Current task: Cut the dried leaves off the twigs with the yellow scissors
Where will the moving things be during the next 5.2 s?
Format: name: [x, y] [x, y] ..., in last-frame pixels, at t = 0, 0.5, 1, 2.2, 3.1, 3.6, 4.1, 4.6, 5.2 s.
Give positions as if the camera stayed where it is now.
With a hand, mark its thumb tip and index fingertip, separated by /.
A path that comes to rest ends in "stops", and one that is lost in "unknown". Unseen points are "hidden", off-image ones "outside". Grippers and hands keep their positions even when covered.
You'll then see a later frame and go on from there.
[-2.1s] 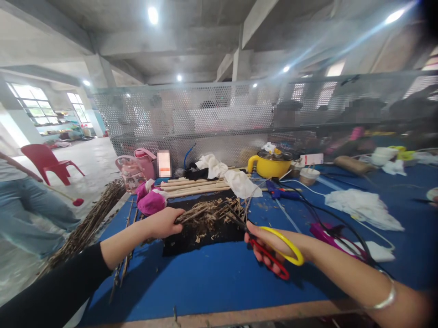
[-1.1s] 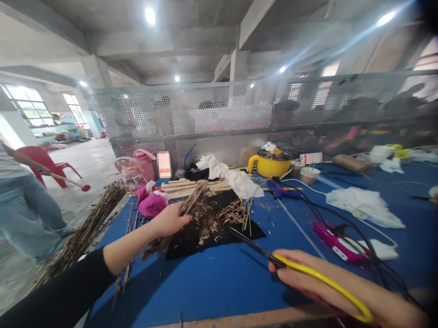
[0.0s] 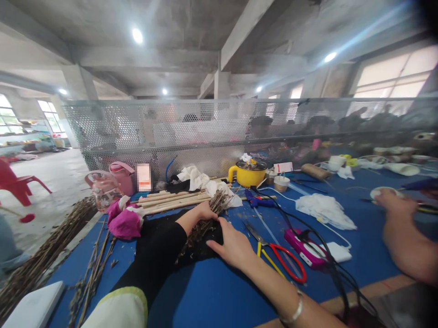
yellow and red handled scissors: [269, 250] [269, 250] [269, 250] [259, 256] [206, 228] [202, 233] [233, 238] [235, 235] [235, 235]
bunch of dried leafy twigs: [205, 221] [185, 215] [188, 219] [183, 219] [183, 222] [185, 222] [185, 221] [178, 225] [178, 225]
left hand: [218, 220]/[218, 210] [199, 203]/[199, 196] [187, 234]/[185, 210] [181, 222]/[179, 220] [183, 229]/[181, 221] [183, 229]/[181, 221] [186, 228]/[180, 217] [146, 227]/[134, 195] [125, 203]/[126, 199]
right hand: [215, 242]/[219, 222] [230, 242]/[223, 241] [214, 219]/[218, 217] [265, 271]/[259, 256] [208, 217]/[216, 231] [208, 221]/[218, 233] [250, 235]/[249, 231] [222, 208]/[224, 211] [210, 209]/[214, 213]

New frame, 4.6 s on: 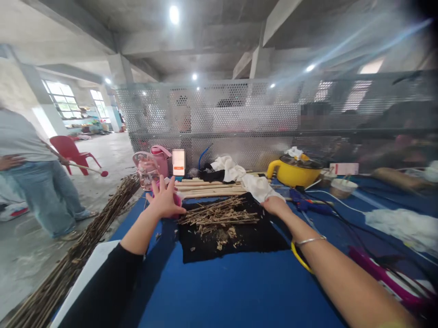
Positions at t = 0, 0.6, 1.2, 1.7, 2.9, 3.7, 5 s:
bunch of dried leafy twigs: [216, 214] [216, 214] [216, 214] [216, 214] [221, 208] stops
thin pale bare twig: hidden [255, 187] [238, 212] [230, 229] [248, 203] [235, 211] [231, 218]
left hand: [185, 210]/[175, 178] [165, 184]/[166, 181] [173, 185]/[172, 184] [197, 180]/[187, 162] [215, 219]/[215, 217] [225, 219]/[225, 217] [205, 211]/[207, 211]
right hand: [261, 205]/[264, 209] [256, 205]/[260, 209] [249, 214]/[249, 218] [247, 225]/[246, 228] [260, 210]/[258, 206] [240, 214]/[240, 204] [243, 217]/[242, 220]

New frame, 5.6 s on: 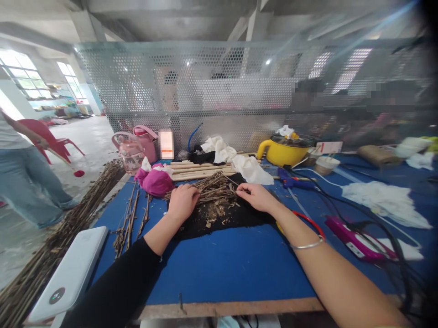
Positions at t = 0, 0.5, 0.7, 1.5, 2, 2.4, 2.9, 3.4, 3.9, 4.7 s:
yellow and red handled scissors: [294, 221] [294, 221] [294, 221] [294, 221] [294, 221] [294, 221] [294, 221] [294, 221] [294, 221] [307, 228]
thin pale bare twig: [231, 181] [241, 187] [240, 184] [229, 177] [229, 177] [231, 178] [231, 178] [242, 191] stops
left hand: [199, 195]/[198, 195] [195, 192]/[194, 194] [196, 191]/[194, 191] [210, 206]/[212, 212] [202, 202]/[205, 195] [202, 196]/[203, 194] [215, 207]/[215, 207] [206, 205]/[207, 208] [208, 207]/[207, 212] [213, 208]/[210, 212]
right hand: [238, 192]/[238, 195] [254, 188]/[254, 192] [252, 188]/[252, 192] [228, 192]/[226, 188] [235, 188]/[234, 188] [237, 188]/[235, 188] [232, 191]/[231, 189] [202, 254]/[205, 252] [226, 245]/[221, 236] [294, 232]/[293, 217]

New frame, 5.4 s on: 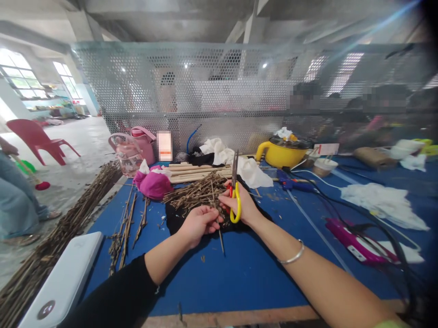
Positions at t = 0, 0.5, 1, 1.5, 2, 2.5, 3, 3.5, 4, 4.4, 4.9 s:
yellow and red handled scissors: [235, 190] [232, 196] [232, 198] [234, 196] [236, 195] [238, 203] [239, 226] [236, 225] stops
straight brown twig: [219, 226] [216, 221] [216, 224] [215, 220] [218, 227] [219, 235] [229, 238] stops
right hand: [219, 198]/[225, 187] [220, 198]/[223, 191] [219, 201]/[223, 193] [223, 195]/[228, 189] [223, 194]/[229, 189] [222, 202]/[228, 201] [223, 224]/[226, 205] [219, 225]/[224, 203] [219, 221]/[223, 207] [220, 223]/[225, 204] [219, 225]/[223, 204]

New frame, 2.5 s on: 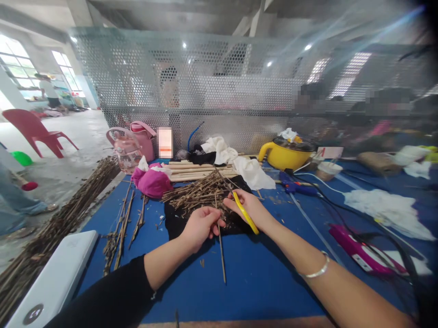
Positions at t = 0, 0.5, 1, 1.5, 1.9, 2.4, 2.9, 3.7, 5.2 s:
yellow and red handled scissors: [240, 205] [242, 226] [238, 226] stops
straight brown twig: [220, 239] [231, 243] stops
left hand: [224, 209]/[221, 216] [230, 216]/[222, 220] [230, 216]/[221, 220] [229, 217]/[222, 220] [228, 215]/[221, 220] [228, 216]/[221, 220] [228, 215]/[220, 220] stops
right hand: [224, 204]/[230, 203] [224, 227]/[227, 207] [220, 227]/[226, 205] [220, 224]/[225, 208] [221, 226]/[227, 206] [220, 228]/[225, 205] [221, 228]/[227, 206] [220, 226]/[227, 214] [218, 231]/[225, 208]

